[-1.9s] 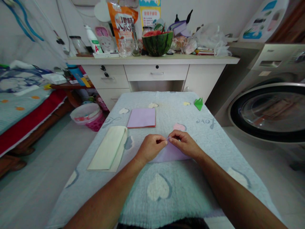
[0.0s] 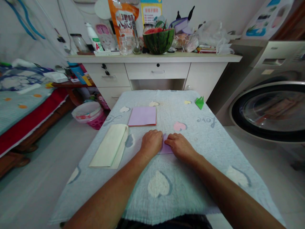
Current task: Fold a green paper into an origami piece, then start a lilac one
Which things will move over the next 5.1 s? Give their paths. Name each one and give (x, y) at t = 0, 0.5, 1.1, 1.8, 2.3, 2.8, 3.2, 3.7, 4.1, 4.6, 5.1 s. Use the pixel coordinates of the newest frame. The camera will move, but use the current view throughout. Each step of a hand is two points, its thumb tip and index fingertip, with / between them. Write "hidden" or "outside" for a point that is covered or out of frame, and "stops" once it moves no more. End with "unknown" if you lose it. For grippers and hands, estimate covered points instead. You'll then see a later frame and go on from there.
left hand: (161, 138)/(161, 139) (160, 138)/(162, 138) (154, 152)/(156, 140) (150, 161)/(156, 153) (151, 164)/(155, 156) (150, 165)/(154, 156) (150, 166)/(155, 156) (155, 155)/(153, 146) (162, 154)/(159, 139) (160, 151)/(160, 137) (158, 146)/(161, 138)
right hand: (168, 144)/(165, 146) (167, 147)/(166, 146) (160, 151)/(164, 144) (155, 150)/(164, 143) (167, 151)/(167, 134) (184, 150)/(184, 135) (192, 150)/(190, 134) (181, 139)/(179, 140) (175, 141)/(174, 140) (178, 141)/(176, 142) (178, 141)/(178, 142)

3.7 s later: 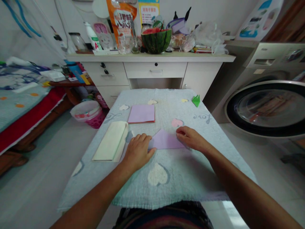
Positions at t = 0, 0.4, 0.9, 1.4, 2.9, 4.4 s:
lilac origami paper sheet: (164, 141) (164, 141) (165, 140) (165, 139) (164, 134) (162, 138)
left hand: (154, 149)/(151, 141) (161, 148)/(157, 134) (158, 145)/(158, 132) (157, 141)/(159, 133) (156, 149)/(163, 146) (155, 151)/(159, 150)
right hand: (178, 134)/(177, 135) (172, 136)/(171, 136) (175, 136)/(174, 137) (175, 135)/(175, 136) (179, 134)/(174, 136) (179, 148)/(176, 149)

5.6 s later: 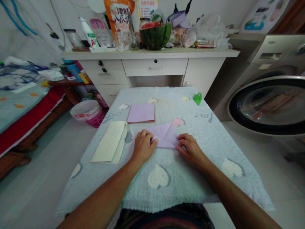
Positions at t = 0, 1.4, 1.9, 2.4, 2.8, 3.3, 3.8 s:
left hand: (156, 140)/(153, 143) (156, 138)/(153, 140) (156, 138)/(153, 140) (155, 138)/(153, 136) (157, 139)/(156, 138) (158, 140)/(160, 142) (167, 144)/(161, 142)

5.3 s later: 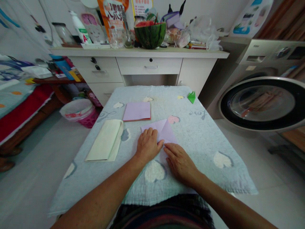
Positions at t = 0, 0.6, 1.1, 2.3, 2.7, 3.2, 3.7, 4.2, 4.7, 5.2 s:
left hand: (161, 141)/(157, 137) (161, 140)/(156, 137) (162, 140)/(157, 137) (161, 141)/(156, 137) (161, 141)/(156, 137) (162, 141)/(156, 137) (150, 140)/(149, 135) (144, 141)/(147, 136) (144, 141)/(146, 136) (146, 137)/(146, 136)
right hand: (168, 158)/(163, 149) (167, 161)/(165, 150) (168, 162)/(166, 149) (173, 160)/(174, 147) (177, 160)/(178, 148) (173, 152)/(167, 145) (162, 155)/(158, 144) (153, 160)/(152, 144) (177, 159)/(174, 148) (170, 131)/(170, 120)

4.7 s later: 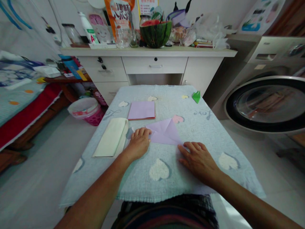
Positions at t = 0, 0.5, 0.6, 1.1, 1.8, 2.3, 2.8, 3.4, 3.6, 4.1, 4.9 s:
lilac origami paper sheet: (164, 132) (165, 132) (165, 132) (168, 127) (164, 125) (163, 124) (161, 125) (163, 127) (165, 128) (162, 130) (163, 130)
left hand: (148, 140)/(151, 135) (150, 135)/(151, 135) (152, 135)/(151, 134) (154, 135)/(148, 122) (163, 140)/(150, 119) (153, 130)/(150, 120) (152, 127)/(146, 118) (154, 128)/(151, 120) (150, 126)/(151, 121) (157, 132)/(153, 123) (155, 131)/(149, 119)
right hand: (181, 158)/(178, 148) (175, 130)/(175, 120) (171, 126)/(172, 115) (178, 123)/(178, 117) (177, 128)/(179, 122) (177, 129)/(178, 120) (176, 132)/(178, 117) (177, 130)/(177, 117) (178, 129)/(177, 118) stops

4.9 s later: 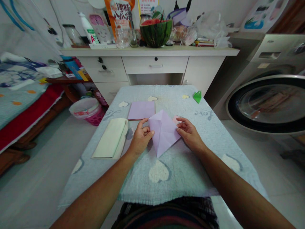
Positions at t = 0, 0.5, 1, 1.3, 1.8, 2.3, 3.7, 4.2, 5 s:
left hand: (155, 132)/(149, 120) (152, 131)/(153, 127) (154, 133)/(152, 123) (157, 136)/(153, 122) (152, 131)/(149, 119) (150, 129)/(151, 122) (152, 138)/(155, 129) (160, 152)/(167, 140) (164, 149)/(166, 150)
right hand: (176, 129)/(177, 120) (174, 132)/(172, 130) (172, 143)/(171, 120) (176, 139)/(170, 121) (176, 142)/(169, 134) (168, 148)/(165, 135) (176, 132)/(174, 123) (175, 133)/(174, 125) (183, 148)/(179, 142)

